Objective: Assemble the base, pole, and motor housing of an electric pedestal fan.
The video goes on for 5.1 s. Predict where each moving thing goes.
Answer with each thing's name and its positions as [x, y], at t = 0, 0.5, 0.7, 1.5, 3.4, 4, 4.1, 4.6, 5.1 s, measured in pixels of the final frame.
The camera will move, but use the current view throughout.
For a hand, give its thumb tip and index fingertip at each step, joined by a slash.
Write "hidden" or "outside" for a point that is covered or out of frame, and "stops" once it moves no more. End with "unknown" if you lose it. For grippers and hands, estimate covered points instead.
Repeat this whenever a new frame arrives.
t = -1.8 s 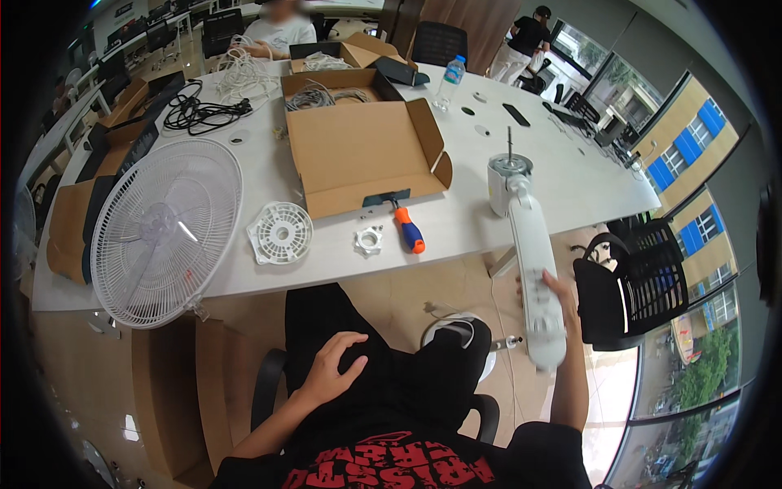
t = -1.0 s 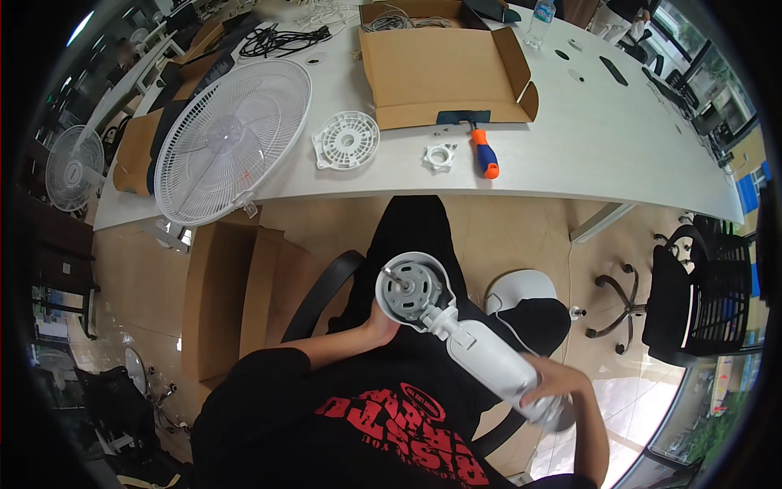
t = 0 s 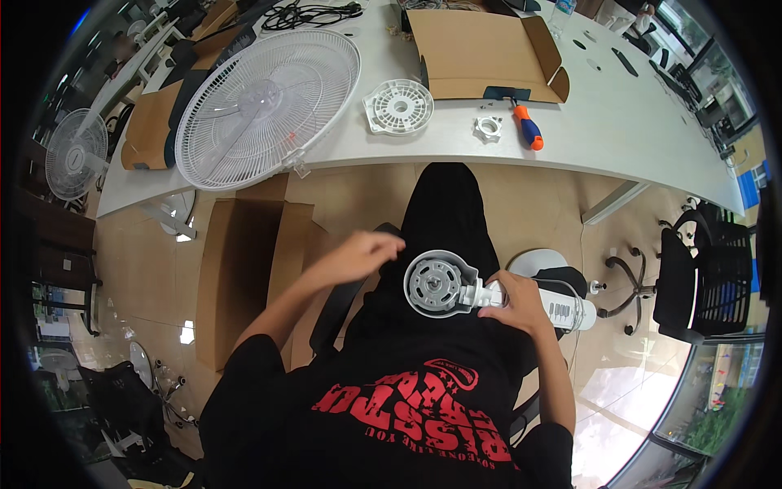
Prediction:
white fan motor housing with control column: [495, 296] [502, 299] [504, 302] [514, 307] stops
round white slotted motor cover: [398, 108] [398, 108] [408, 104] [477, 274] [466, 281] stops
left hand: [396, 249]/[402, 245] [422, 129]/[413, 77] [416, 130]/[421, 72] [431, 314]/[440, 250] [426, 305]/[440, 264] [425, 304]/[470, 250] [426, 307]/[470, 249] [438, 319]/[478, 246] unknown
right hand: [474, 320]/[492, 285] [483, 311]/[495, 288] [485, 308]/[498, 289] [493, 308]/[506, 294] [496, 311]/[508, 296] [477, 326]/[503, 267] stops

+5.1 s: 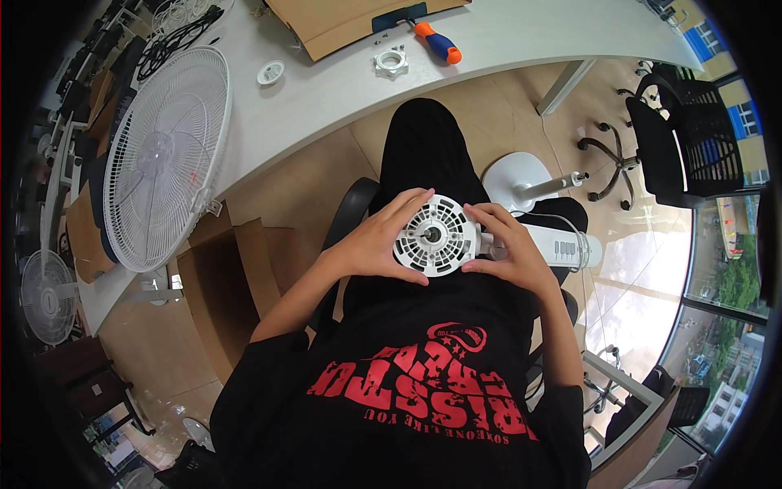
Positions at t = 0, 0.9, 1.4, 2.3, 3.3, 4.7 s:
right hand: [463, 273]/[465, 206] [463, 274]/[467, 204] [459, 271]/[465, 201] [468, 264]/[472, 200] [464, 293]/[471, 204] [471, 269]/[452, 205]

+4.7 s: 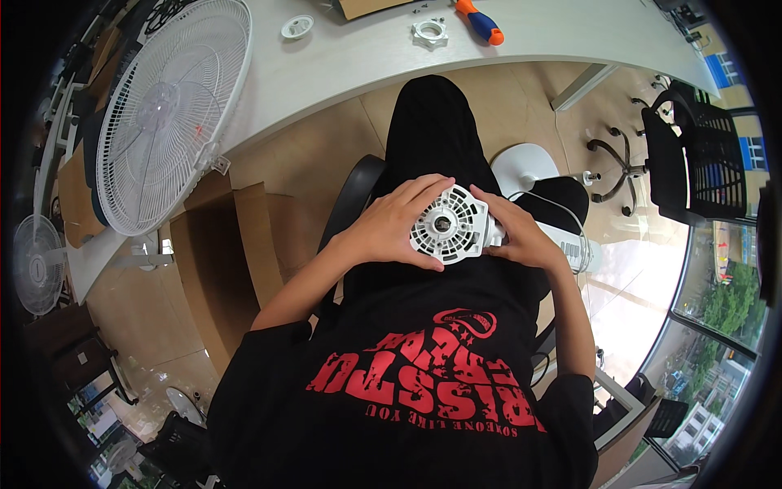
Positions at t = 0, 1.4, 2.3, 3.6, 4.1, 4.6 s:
orange and blue screwdriver: [478, 21] [473, 22] [504, 30] [524, 208] stops
left hand: [436, 269]/[451, 181] [432, 267]/[446, 179] [433, 267]/[447, 179] [433, 268]/[449, 179] [432, 268]/[448, 181] [435, 265]/[441, 200]
right hand: [482, 254]/[472, 187] [476, 49]/[483, 22] [528, 45]/[528, 34] [562, 209]/[551, 197] [561, 203]/[550, 193] [560, 202]/[550, 192]

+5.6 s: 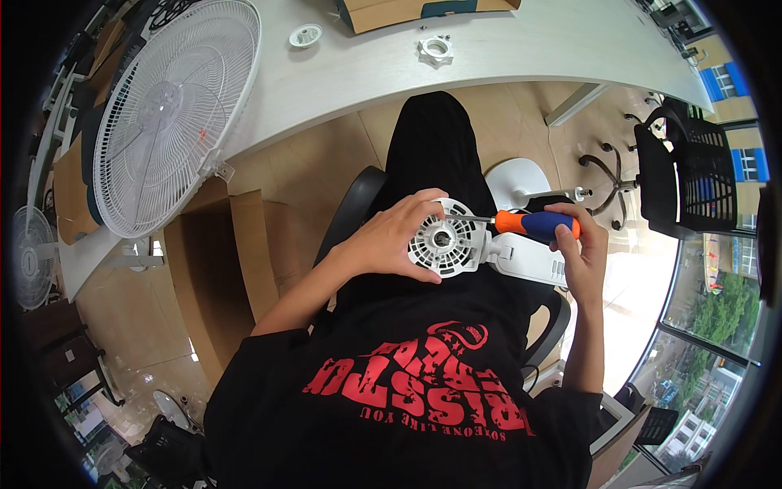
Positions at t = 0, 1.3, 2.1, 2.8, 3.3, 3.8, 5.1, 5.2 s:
white fan motor housing with control column: [501, 251] [495, 254] [489, 253] [490, 254] [494, 254] [498, 254] [518, 249] [518, 251]
round white slotted motor cover: [446, 238] [444, 240] [443, 239] [442, 240] [441, 240] [440, 240] [413, 236] [413, 237]
orange and blue screwdriver: [522, 224] [469, 192] [468, 197] [474, 194] [472, 191] [467, 191] hidden hidden
left hand: [434, 279]/[443, 215] [433, 280]/[447, 197] stops
right hand: [554, 226]/[548, 210] [476, 216]/[459, 194] [470, 215]/[462, 183] [477, 202]/[474, 171] [476, 200]/[472, 164] [466, 206]/[462, 170] [430, 218]/[452, 197] [433, 215]/[455, 195]

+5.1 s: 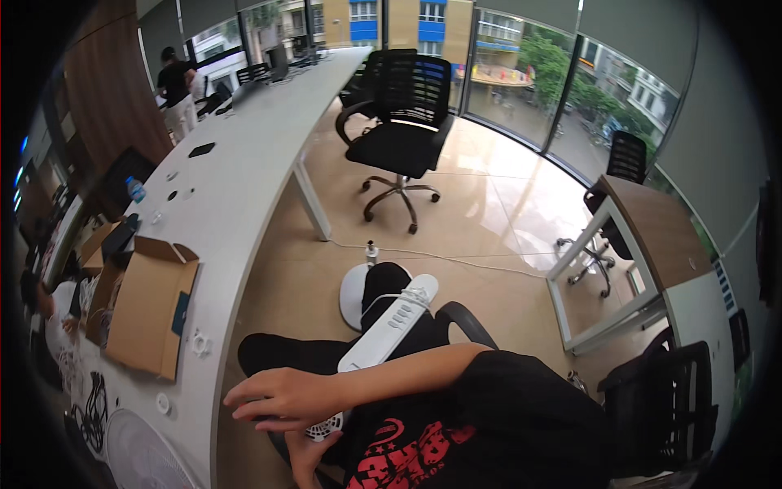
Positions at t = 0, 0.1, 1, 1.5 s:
right hand: [262, 430]/[247, 418] [260, 428]/[246, 417] [265, 423]/[249, 410] [280, 426]/[259, 421]

